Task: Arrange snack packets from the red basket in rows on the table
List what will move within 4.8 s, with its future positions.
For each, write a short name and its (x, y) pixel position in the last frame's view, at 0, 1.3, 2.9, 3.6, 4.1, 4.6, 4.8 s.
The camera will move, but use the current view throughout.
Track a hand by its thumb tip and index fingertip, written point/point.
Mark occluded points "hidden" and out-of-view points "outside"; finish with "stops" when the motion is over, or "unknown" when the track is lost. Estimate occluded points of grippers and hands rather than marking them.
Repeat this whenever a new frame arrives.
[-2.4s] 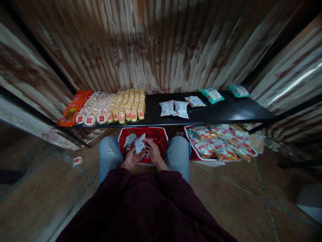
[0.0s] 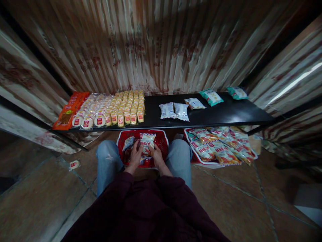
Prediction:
white snack packet with red lettering: (147, 144) (155, 125) (157, 103) (155, 97) (153, 94) stops
left hand: (143, 146)/(140, 141) (152, 128)/(149, 124) (157, 109)/(152, 105) (156, 102)/(153, 101) (155, 99)/(156, 98) (155, 98)/(154, 96) (154, 98)/(153, 97)
right hand: (149, 145)/(148, 142) (158, 125)/(158, 123) (161, 101)/(160, 103) (158, 97)/(160, 99) (156, 94)/(156, 95) stops

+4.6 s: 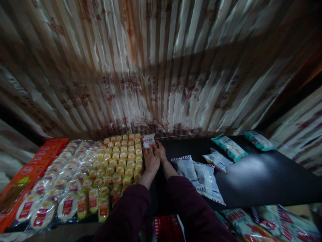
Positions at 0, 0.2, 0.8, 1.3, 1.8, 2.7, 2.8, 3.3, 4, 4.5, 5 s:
white snack packet with red lettering: (186, 171) (186, 171) (186, 171) (186, 171) (186, 172) (170, 204) (169, 205) (168, 206) (169, 210) (167, 212) (165, 213)
left hand: (154, 152)/(153, 147) (154, 152)/(152, 148) (153, 153)/(156, 149) (162, 170)/(163, 167) (187, 192)/(183, 181) (167, 240)/(165, 206) (168, 239)/(163, 206) (169, 241)/(161, 210) (173, 237)/(171, 221) (173, 239)/(166, 220) (169, 239)/(165, 228)
right hand: (153, 142)/(153, 140) (153, 144)/(155, 141) (153, 150)/(153, 142) (164, 168)/(159, 159) (190, 190)/(184, 178) (180, 223)/(176, 206) (178, 224)/(175, 206) (180, 226)/(180, 207) (173, 232)/(175, 211) (178, 236)/(172, 215) (173, 233)/(175, 216)

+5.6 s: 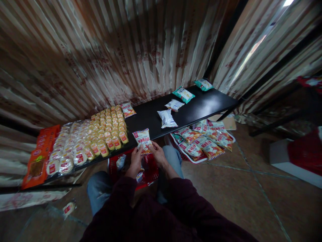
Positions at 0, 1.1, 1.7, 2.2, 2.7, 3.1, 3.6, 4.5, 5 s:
white snack packet with red lettering: (143, 141) (136, 144) (132, 148) (147, 142) (143, 142) (145, 141) (145, 141) (145, 138) (144, 138)
left hand: (143, 145)/(143, 145) (136, 149)/(138, 146) (130, 151)/(135, 147) (141, 150)/(143, 145) (140, 147)/(139, 142) (142, 146)/(141, 142) (142, 147)/(138, 141) (139, 148)/(138, 143) (139, 150)/(139, 145)
right hand: (149, 146)/(150, 142) (139, 153)/(140, 146) (138, 155)/(138, 147) (150, 148)/(150, 141) (149, 144)/(147, 141) (150, 143)/(149, 140) (150, 142)/(148, 140) (148, 139)/(147, 137) (147, 137)/(147, 136)

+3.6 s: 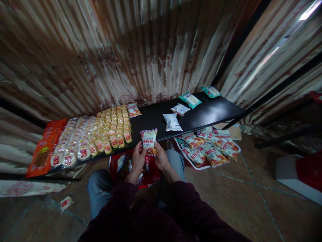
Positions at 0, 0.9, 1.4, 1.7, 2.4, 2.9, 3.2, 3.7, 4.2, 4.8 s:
white snack packet with red lettering: (149, 142) (149, 139) (147, 139) (146, 135) (142, 128) (141, 120) (140, 115) (135, 112) stops
left hand: (145, 148)/(142, 142) (142, 148)/(141, 144) (142, 151)/(143, 146) (142, 150)/(143, 141) (140, 141)/(139, 133) (142, 139)/(143, 129) (142, 135)/(142, 125) (142, 127)/(140, 119) (141, 126)/(139, 118) (139, 124)/(137, 116)
right hand: (154, 143)/(152, 142) (153, 140)/(151, 138) (151, 139)/(151, 138) (150, 136)/(150, 135) (147, 134)/(148, 129) (146, 126)/(147, 122) (145, 121)/(145, 117) (141, 118)/(141, 115) (142, 118)/(141, 116) (138, 114)/(139, 110)

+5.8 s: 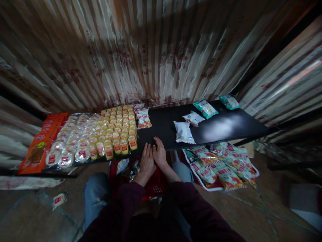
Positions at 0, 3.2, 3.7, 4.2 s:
left hand: (153, 159)/(153, 148) (137, 174)/(136, 174) (143, 174)/(141, 174) (142, 174)/(142, 176)
right hand: (154, 147)/(153, 139) (157, 166)/(147, 167) (151, 173)/(146, 171) (151, 175)/(146, 175)

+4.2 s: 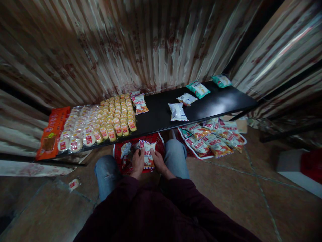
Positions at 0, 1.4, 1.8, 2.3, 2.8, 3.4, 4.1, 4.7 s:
right hand: (151, 149)/(147, 151) (151, 149)/(148, 149) (150, 151)/(146, 151) (150, 150)/(148, 151) (149, 152)/(147, 151) (148, 155)/(146, 152) (144, 157)/(144, 151) unknown

